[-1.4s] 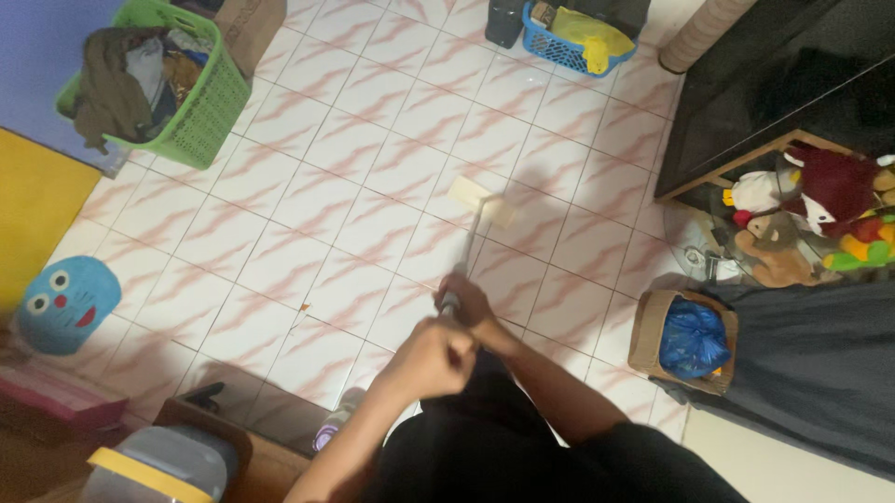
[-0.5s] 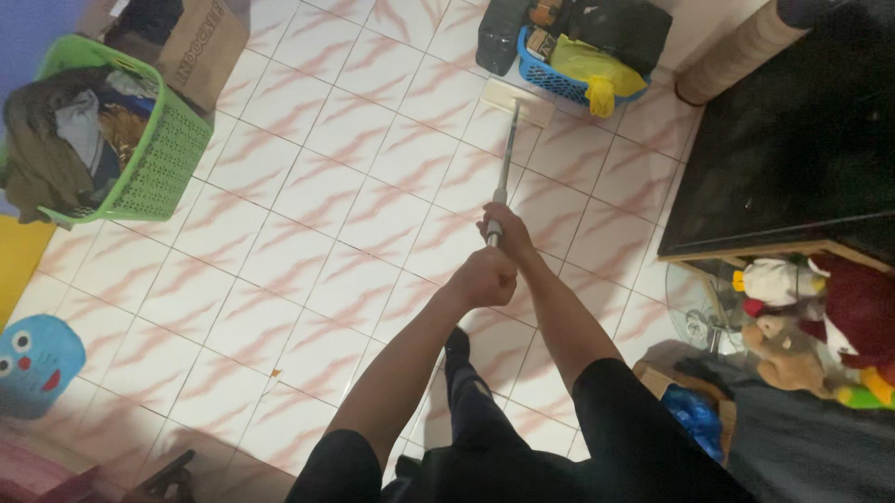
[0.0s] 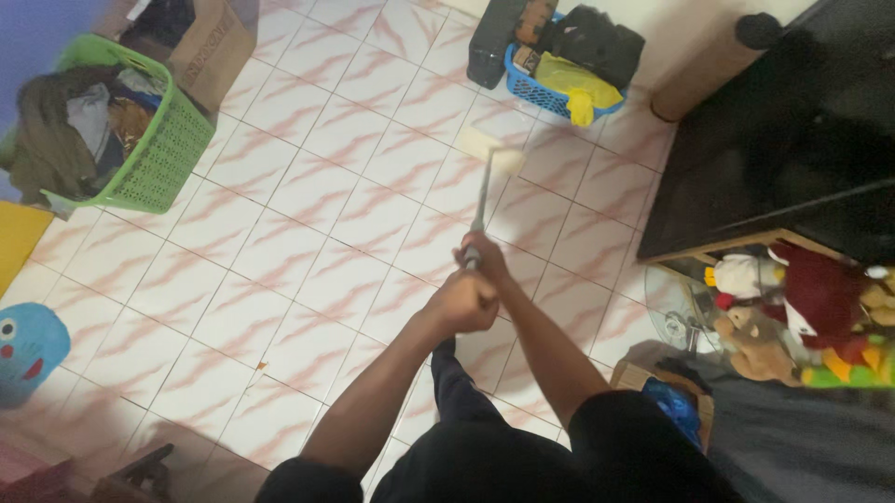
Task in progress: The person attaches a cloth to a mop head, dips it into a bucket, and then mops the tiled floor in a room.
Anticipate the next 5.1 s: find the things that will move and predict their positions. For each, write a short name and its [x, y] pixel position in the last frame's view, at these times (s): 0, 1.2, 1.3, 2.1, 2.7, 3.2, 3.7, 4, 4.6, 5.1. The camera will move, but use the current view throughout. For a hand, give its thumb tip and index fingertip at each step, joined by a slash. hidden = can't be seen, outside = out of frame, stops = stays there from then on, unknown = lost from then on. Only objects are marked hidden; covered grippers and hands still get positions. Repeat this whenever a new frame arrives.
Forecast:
flat mop with grey handle and cream head: [484, 189] [601, 493] outside outside outside outside outside outside [741, 369] [754, 185]
left hand: [490, 303]/[480, 310] outside outside outside outside outside outside outside outside [796, 286]/[775, 290]
right hand: [454, 252]/[463, 250] outside outside outside outside outside outside outside [677, 418]/[690, 422] [691, 243]/[703, 240]

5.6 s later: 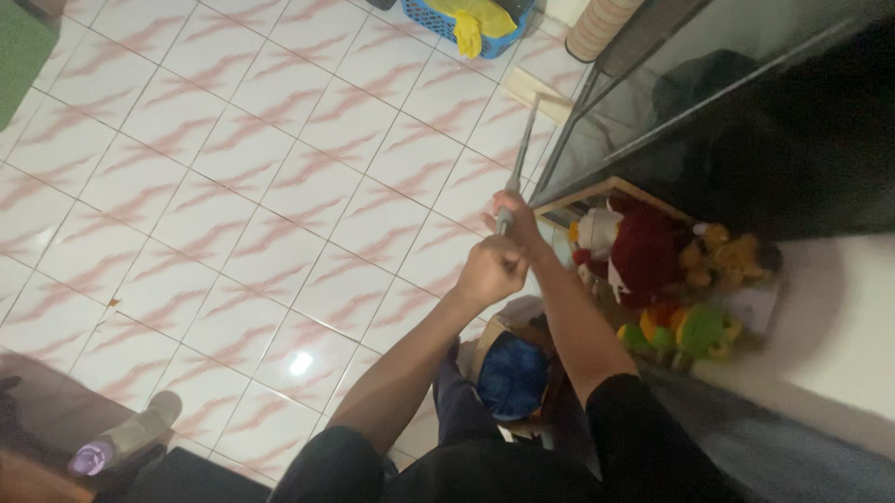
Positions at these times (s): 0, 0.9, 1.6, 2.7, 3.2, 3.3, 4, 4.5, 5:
flat mop with grey handle and cream head: [524, 140] [454, 240] [528, 85] [371, 307] [435, 133] [434, 129] [247, 408] [329, 261] [409, 111]
left hand: [522, 258]/[509, 267] [442, 390]/[428, 401] [519, 196]/[514, 202] [324, 457]/[307, 480] [423, 252]/[421, 257] [426, 243]/[423, 248] outside [298, 414]/[282, 428] [400, 242]/[397, 247]
right hand: [489, 216]/[498, 211] [421, 304]/[431, 303] [494, 166]/[502, 156] [321, 373]/[337, 371] [411, 202]/[416, 197] [417, 189]/[418, 189] [214, 462]/[233, 455] [298, 333]/[311, 331] [388, 202]/[394, 191]

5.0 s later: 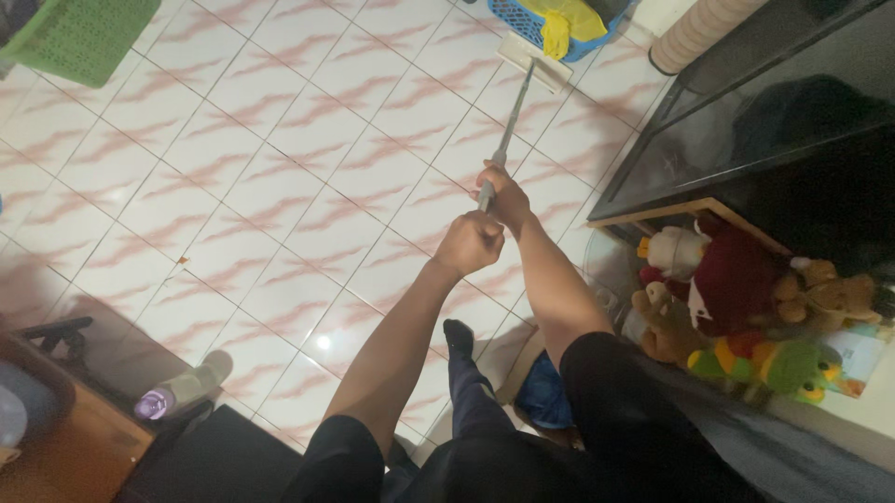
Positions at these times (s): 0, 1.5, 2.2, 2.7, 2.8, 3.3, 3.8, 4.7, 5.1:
flat mop with grey handle and cream head: [517, 106] [574, 267] [633, 140] [523, 345] [495, 404] [504, 378] [526, 439] outside outside
left hand: [497, 237]/[493, 242] [535, 424]/[532, 429] [604, 262]/[596, 266] [479, 500]/outside outside outside outside outside outside
right hand: [472, 195]/[480, 185] [509, 333]/[521, 335] [572, 207]/[579, 207] [451, 386]/[466, 388] [421, 436]/[436, 438] [444, 423]/[454, 422] [459, 472]/[471, 473] outside outside

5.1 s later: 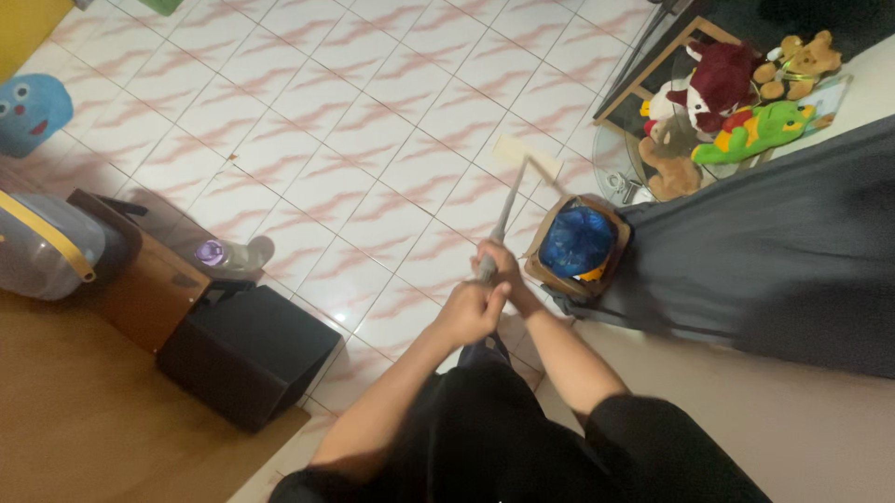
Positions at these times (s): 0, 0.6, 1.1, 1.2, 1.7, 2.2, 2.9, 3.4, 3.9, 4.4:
flat mop with grey handle and cream head: [512, 193] [499, 183] [550, 80] [545, 86] [506, 140] [532, 114] [580, 17] outside outside outside
left hand: [506, 291]/[487, 315] [504, 262]/[483, 293] [557, 157]/[542, 184] [556, 158]/[539, 185] [527, 197]/[504, 230] [557, 164]/[536, 186] [596, 48]/[567, 77] outside outside [573, 14]/[546, 47]
right hand: [471, 262]/[482, 261] [461, 251]/[474, 249] [518, 164]/[524, 148] [519, 170]/[520, 156] [484, 228]/[485, 213] [510, 175]/[509, 168] [533, 93]/[543, 93] outside [590, 11]/[600, 6] [506, 71]/[520, 74]

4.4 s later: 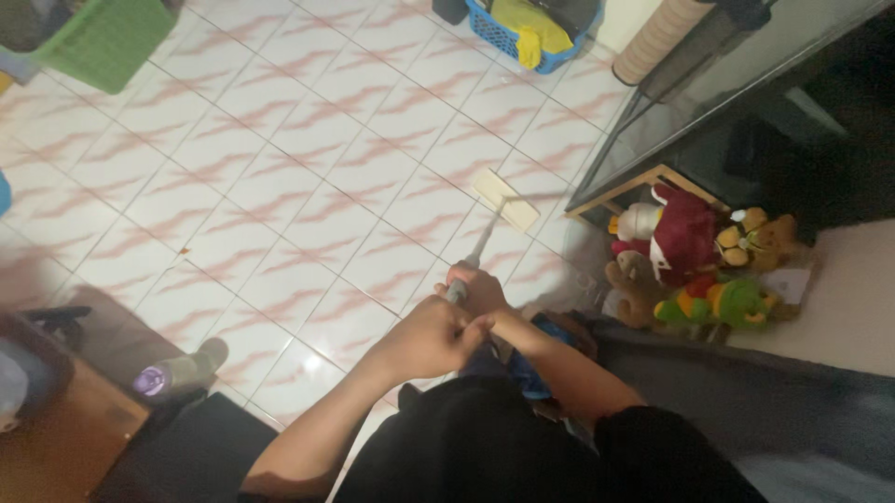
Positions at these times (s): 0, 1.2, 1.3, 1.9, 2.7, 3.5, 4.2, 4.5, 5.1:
flat mop with grey handle and cream head: [487, 232] [527, 82] [515, 71] [452, 18] [403, 88] [435, 151] [358, 263] [378, 240] [342, 270]
left hand: [487, 322]/[459, 348] [509, 133]/[501, 149] [498, 122]/[491, 138] [419, 67]/[415, 83] [351, 111]/[339, 133] [432, 256]/[429, 264] [324, 386]/[302, 404] [344, 365]/[335, 376] [278, 370]/[255, 387]
right hand: [439, 288]/[455, 287] [483, 146]/[494, 142] [475, 140]/[485, 135] [414, 94]/[422, 85] [350, 161]/[363, 157] [415, 226]/[421, 221] [338, 318]/[345, 317] [353, 308]/[361, 303] [322, 311]/[330, 306]

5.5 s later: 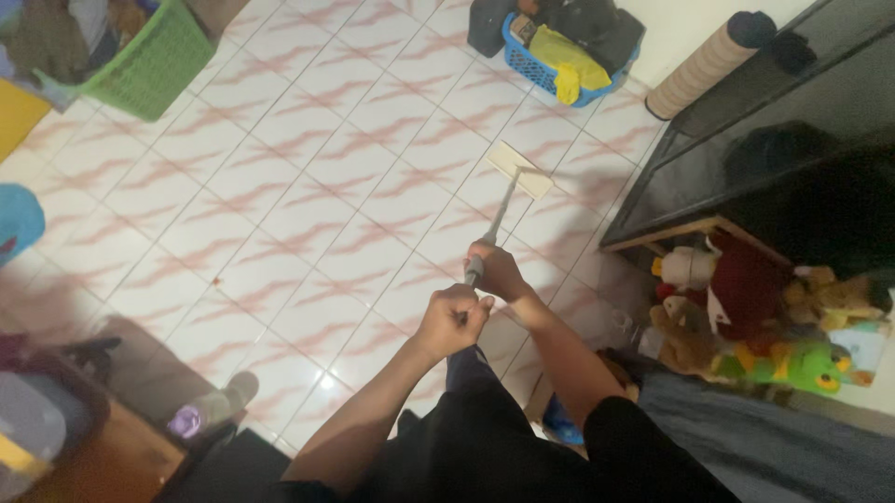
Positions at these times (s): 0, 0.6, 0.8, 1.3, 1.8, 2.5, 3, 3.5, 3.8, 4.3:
flat mop with grey handle and cream head: [505, 203] [578, 121] [579, 114] [546, 106] [448, 233] [421, 294] [363, 335] [460, 109] [476, 71] [416, 123]
left hand: [488, 300]/[468, 318] [529, 162]/[516, 177] [527, 155]/[518, 171] [520, 150]/[509, 174] [402, 286]/[393, 321] [377, 404]/[370, 422] [313, 454]/[299, 475] [427, 197]/[414, 211] [451, 146]/[445, 156] [370, 193]/[374, 197]
right hand: [463, 261]/[472, 260] [509, 165]/[521, 164] [504, 174]/[515, 169] [499, 183]/[505, 175] [401, 293]/[413, 282] [387, 343]/[398, 338] [329, 382]/[341, 373] [425, 192]/[432, 185] [452, 155]/[457, 150] [386, 200]/[395, 193]

